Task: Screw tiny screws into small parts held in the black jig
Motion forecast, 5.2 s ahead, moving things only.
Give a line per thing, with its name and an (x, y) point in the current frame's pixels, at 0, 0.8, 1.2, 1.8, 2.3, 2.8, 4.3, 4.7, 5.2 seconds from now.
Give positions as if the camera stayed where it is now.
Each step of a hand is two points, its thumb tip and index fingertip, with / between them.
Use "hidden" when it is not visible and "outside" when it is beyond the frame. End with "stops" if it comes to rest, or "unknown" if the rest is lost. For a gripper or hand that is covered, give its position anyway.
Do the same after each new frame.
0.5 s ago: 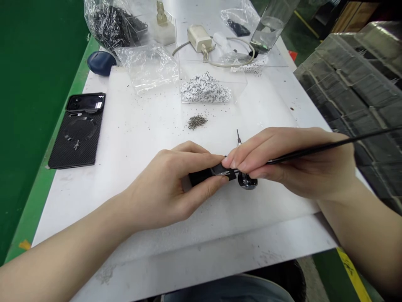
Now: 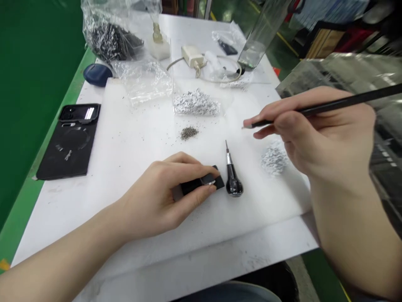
black tweezers: (314, 110) (276, 75) (305, 65) (233, 115) (229, 117) (239, 117) (264, 166) (260, 167) (260, 166)
left hand: (213, 188)/(226, 179) (208, 186)/(224, 177) (210, 186)/(225, 179) (212, 187)/(226, 180) (212, 189)/(223, 186) (211, 188)/(222, 184) (214, 190)/(222, 189) (215, 190)/(226, 190) (214, 190)/(221, 187)
right hand: (272, 119)/(269, 118) (253, 79)/(251, 80) (279, 63)/(272, 77) (203, 126)/(205, 130) (200, 130)/(202, 132) (213, 130)/(210, 132) (235, 184)/(232, 176) stops

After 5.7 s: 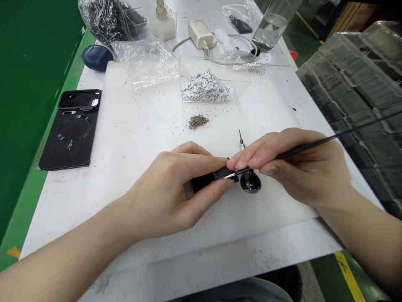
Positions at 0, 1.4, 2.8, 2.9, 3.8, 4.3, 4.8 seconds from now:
black tweezers: (294, 152) (300, 158) (259, 122) (258, 123) (276, 113) (308, 168) (303, 172)
left hand: (229, 184)/(236, 183) (228, 184)/(237, 181) (228, 180)/(239, 180) (228, 179)/(237, 180) (229, 181)/(247, 171) (226, 177)/(242, 171) (225, 177)/(240, 173)
right hand: (253, 172)/(254, 164) (259, 180)/(257, 176) (220, 128)/(212, 125) (221, 128)/(213, 125) (235, 121)/(228, 121) (262, 179)/(245, 174) (255, 182)/(243, 179)

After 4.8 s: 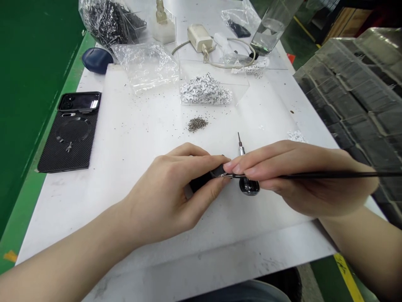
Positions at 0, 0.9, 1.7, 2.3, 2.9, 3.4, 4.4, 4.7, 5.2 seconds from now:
black tweezers: (300, 175) (303, 175) (253, 109) (248, 115) (249, 117) (321, 94) (305, 172) (303, 173) (301, 169)
left hand: (224, 180)/(239, 176) (224, 181)/(234, 180) (222, 179)/(238, 170) (225, 178)/(236, 173) (225, 178)/(237, 171) (223, 178)/(237, 165) (225, 182)/(240, 176) stops
right hand: (254, 185)/(241, 182) (256, 185)/(244, 185) (214, 121)/(210, 122) (213, 125)/(207, 124) (212, 127)/(207, 126) (254, 118)/(243, 120) (256, 182)/(243, 183) (253, 185)/(243, 181) (254, 187)/(247, 176)

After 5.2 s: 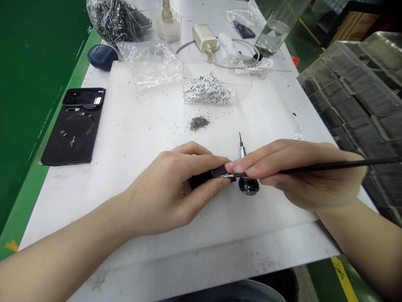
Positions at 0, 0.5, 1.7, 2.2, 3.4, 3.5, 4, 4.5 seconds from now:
black tweezers: (300, 169) (304, 160) (265, 163) stops
black bulb-handled screwdriver: (246, 172) (246, 172) (268, 142) (273, 147) (273, 156) (262, 166) (253, 169) (253, 169)
small silver part: (226, 175) (226, 175) (226, 175) hidden (223, 174) (221, 176) (215, 135) (223, 32)
left hand: (225, 181)/(241, 176) (227, 182)/(246, 173) (235, 186)/(237, 173) (228, 186)/(236, 186) (226, 183)/(234, 164) (226, 183)/(235, 178) (217, 138)/(235, 112) (229, 47)/(224, 23)
right hand: (254, 186)/(247, 174) (250, 180)/(246, 178) (258, 153)/(252, 152) (264, 173)/(255, 196) (270, 144)/(255, 145) (260, 154)/(248, 158) (296, 115)/(280, 118) (265, 127)/(255, 127)

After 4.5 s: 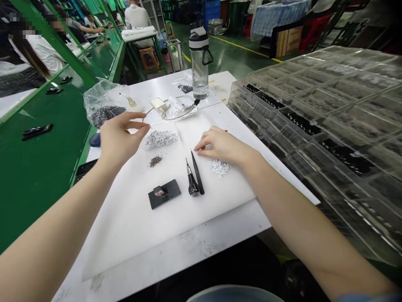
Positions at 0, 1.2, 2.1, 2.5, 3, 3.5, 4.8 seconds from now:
black tweezers: (197, 173) (197, 173) (197, 173) (199, 177) (169, 125) (164, 162) (158, 163)
small silver part: hidden (156, 189) (165, 194) stops
left hand: (151, 127)/(147, 117) (164, 194)/(171, 183) (165, 197)/(173, 187) (166, 197)/(173, 189) (164, 198)/(173, 190) (164, 198)/(170, 196) (161, 193)/(168, 184)
right hand: (199, 152)/(195, 153) (161, 185)/(152, 190) (172, 169)/(174, 168) (197, 167)/(195, 164) (175, 132)/(164, 139) (156, 165)/(151, 165) (161, 167)/(148, 164)

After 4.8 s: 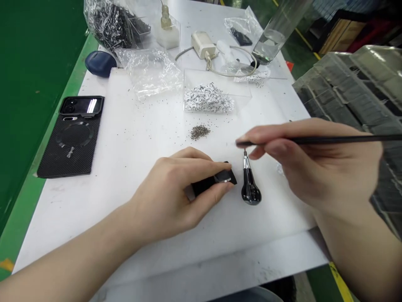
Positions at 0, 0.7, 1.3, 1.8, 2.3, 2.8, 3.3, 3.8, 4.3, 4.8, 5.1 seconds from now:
black tweezers: (311, 140) (311, 169) (304, 167) (308, 164) (306, 165) (306, 161) (301, 160) (306, 160) (305, 158) (305, 153) (300, 161)
left hand: (228, 186)/(238, 174) (230, 185)/(240, 179) (228, 187)/(236, 181) (229, 188)/(236, 183) (228, 187)/(235, 181) (228, 186)/(235, 183) (228, 188)/(234, 186) (228, 186)/(237, 179) (229, 187)/(236, 185) (229, 188)/(235, 180) (228, 188)/(239, 182)
right hand: (250, 144)/(252, 133) (256, 183)/(253, 189) (255, 184)/(253, 183) (255, 184)/(251, 183) (254, 182)/(250, 179) (252, 182)/(249, 179) (251, 180)/(252, 177) (250, 178)/(251, 178) (254, 180)/(251, 175) (251, 173)/(247, 166) (248, 176)/(247, 167)

